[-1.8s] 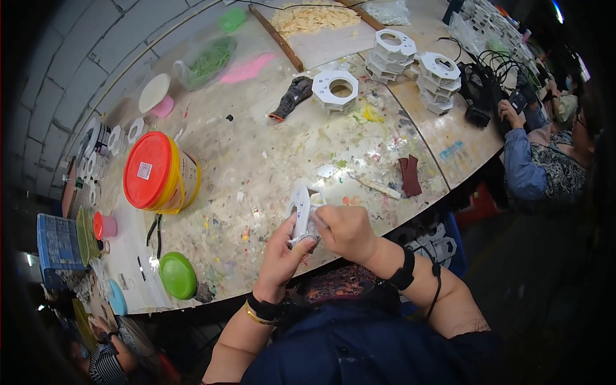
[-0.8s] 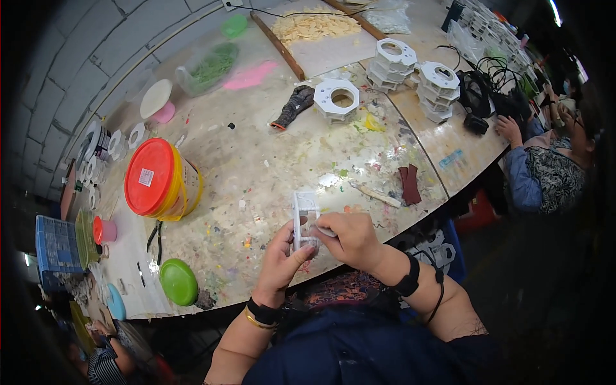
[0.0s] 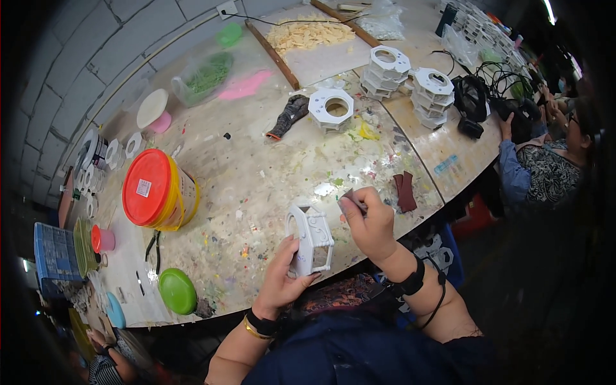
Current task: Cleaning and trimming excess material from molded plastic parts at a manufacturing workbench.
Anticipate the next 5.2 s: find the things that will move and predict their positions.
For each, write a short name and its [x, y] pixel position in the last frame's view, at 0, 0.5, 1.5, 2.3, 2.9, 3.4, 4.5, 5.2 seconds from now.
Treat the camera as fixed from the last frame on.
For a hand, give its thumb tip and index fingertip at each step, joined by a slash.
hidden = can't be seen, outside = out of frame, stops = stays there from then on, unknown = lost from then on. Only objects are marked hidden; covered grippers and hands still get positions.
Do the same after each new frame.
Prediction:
white octagonal plastic frame: [310, 240] [308, 163] [333, 97] stops
white octagonal plastic frame: hidden hidden hidden hidden hidden [379, 267] [309, 263] [301, 257]
small folded sandpaper piece: [352, 201] [383, 230] [408, 214] [376, 298] [348, 304] [343, 290] [367, 293] [359, 280]
left hand: [317, 274]/[305, 238] [311, 198]/[314, 170] [371, 194]/[368, 185] [369, 303]/[367, 298] [350, 305]/[351, 300] [347, 294]/[346, 290] [314, 281]/[296, 258] [271, 263]/[281, 246]
right hand: [337, 207]/[344, 205] [373, 229]/[379, 228] [402, 214]/[404, 213] [370, 298]/[370, 295] [383, 288]/[383, 287] [378, 271]/[379, 273] [357, 297]/[360, 292] [347, 285]/[346, 280]

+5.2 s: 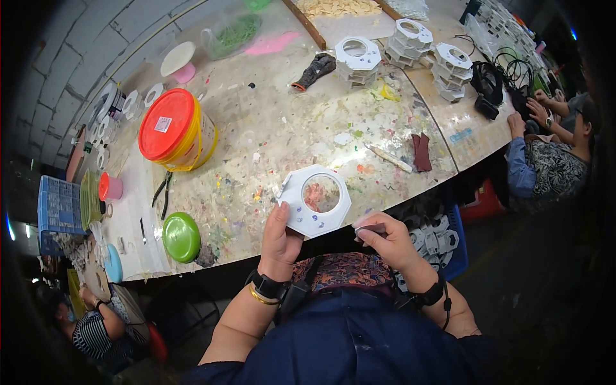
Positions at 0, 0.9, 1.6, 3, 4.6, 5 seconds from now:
white octagonal plastic frame: [315, 200] [324, 191] [327, 204] [332, 208] stops
small folded sandpaper piece: [372, 229] [368, 202] [364, 213] [344, 237] [333, 251] [334, 245]
left hand: [284, 202]/[296, 189] [285, 191]/[303, 178] [292, 199]/[308, 193] [306, 204]/[325, 201] [311, 201]/[334, 204] [307, 200]/[326, 196]
right hand: [360, 233]/[358, 228] [362, 196]/[354, 195] [361, 203]/[354, 203] [335, 240]/[332, 230] [331, 254]/[329, 247] [331, 249]/[329, 242]

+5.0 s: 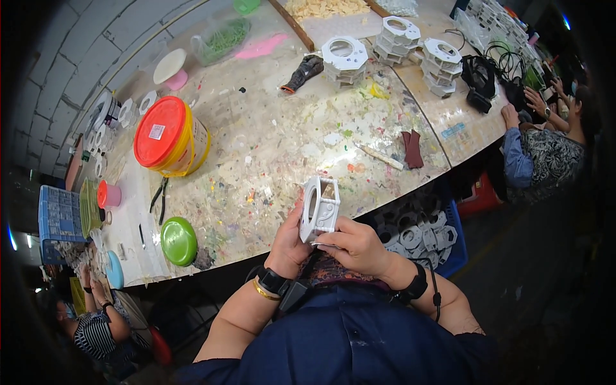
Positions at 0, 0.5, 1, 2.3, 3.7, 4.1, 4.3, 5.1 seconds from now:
small folded sandpaper piece: [324, 244] [346, 216] [346, 195] hidden hidden [358, 169] [354, 188] [351, 199]
left hand: [299, 201]/[317, 196] [289, 200]/[302, 197] [302, 203]/[299, 197] [312, 211]/[300, 193] [314, 210]/[302, 193] [311, 211]/[301, 194] [308, 208]/[301, 191] [306, 205]/[299, 189]
right hand: [322, 248]/[319, 241] [337, 217]/[335, 215] [339, 198]/[343, 194] [325, 182]/[331, 183] [319, 188]/[324, 190] [352, 172]/[356, 174] [347, 190]/[352, 187] [347, 197]/[346, 194]

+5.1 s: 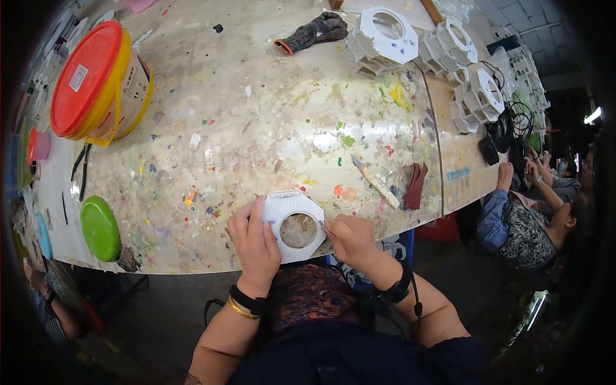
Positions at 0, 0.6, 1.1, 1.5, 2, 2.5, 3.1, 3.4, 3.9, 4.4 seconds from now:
white octagonal plastic frame: [293, 226] [296, 226] [296, 226] [297, 226] [297, 227] [292, 224] [293, 223] [303, 221] [282, 215] [282, 213]
small folded sandpaper piece: [327, 228] [326, 221] [335, 215] [318, 201] [326, 209] [308, 211] [296, 225] [300, 227] [276, 221] hidden
left hand: [267, 222]/[262, 198] [269, 224]/[265, 197] [267, 223]/[265, 197] [267, 224]/[266, 198] [269, 225]/[267, 199] [273, 222]/[261, 197] [281, 249]/[282, 240] [282, 249]/[283, 242] [263, 242]/[264, 233] [259, 240]/[263, 227]
right hand: [322, 222]/[324, 220] [324, 218]/[323, 214] [326, 216]/[330, 213] [317, 208]/[323, 208] [321, 210]/[326, 208] [305, 213]/[309, 208] [306, 232]/[290, 213] [302, 237]/[288, 217] [281, 231]/[277, 210] [264, 224]/[263, 209]

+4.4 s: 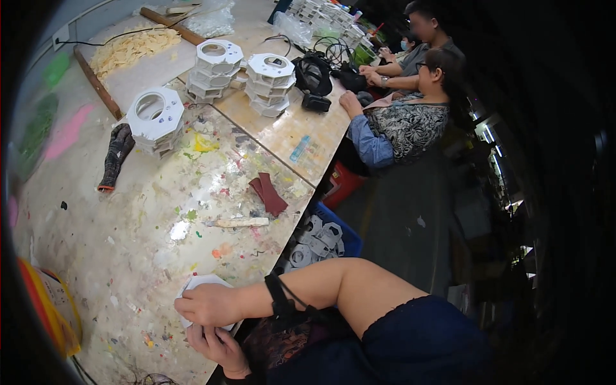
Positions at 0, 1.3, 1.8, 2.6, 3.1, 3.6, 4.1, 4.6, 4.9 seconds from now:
small folded sandpaper piece: hidden [200, 303] [199, 296] [201, 304] [197, 300] [217, 252] [222, 261] [206, 287] [213, 299]
left hand: [213, 329]/[206, 319] [228, 324]/[221, 312] [231, 323]/[221, 313] [229, 322]/[221, 314] [232, 317]/[218, 311] [238, 316]/[217, 312] [240, 319]/[214, 312] [246, 314]/[217, 312] [247, 313]/[221, 312]
right hand: [202, 318]/[191, 309] [213, 300]/[188, 293] [212, 296]/[187, 292] [214, 304]/[191, 302] [210, 296]/[187, 294] [221, 254]/[208, 256] [224, 266]/[220, 260] [215, 284]/[202, 284] [221, 293]/[201, 292]

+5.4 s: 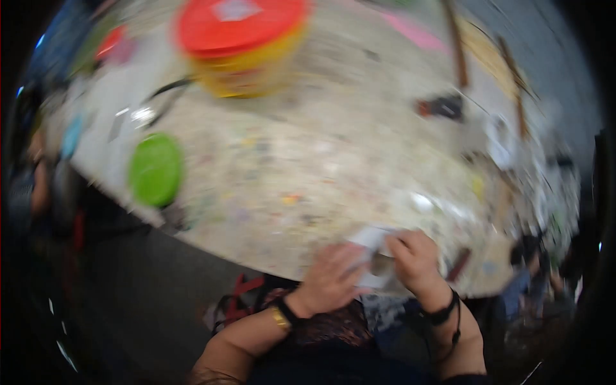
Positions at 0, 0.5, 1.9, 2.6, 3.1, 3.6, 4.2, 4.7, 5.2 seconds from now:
white octagonal plastic frame: [373, 256] [403, 235] [409, 251] [382, 254] [388, 257] stops
small folded sandpaper piece: hidden hidden hidden [373, 247] [435, 245] [422, 253] [422, 253] hidden hidden
trimming knife with pale wrapped handle: [450, 258] [450, 258] [450, 258] [450, 258] [450, 258] [450, 258] [460, 263] [421, 246] [410, 237]
left hand: [368, 291]/[371, 265] [398, 268]/[394, 245] [401, 274]/[406, 259] [376, 288]/[375, 269] [374, 290]/[376, 267] [366, 279]/[374, 250] [362, 272]/[374, 244] [375, 278]/[387, 242] [379, 285]/[381, 237]
right hand: [400, 253]/[398, 243] [385, 198]/[380, 192] [416, 232]/[417, 223] [380, 252]/[373, 244] [425, 246]/[431, 236] [443, 258]/[453, 252] [454, 261]/[465, 249] [417, 255]/[422, 240] [407, 240]/[419, 239]

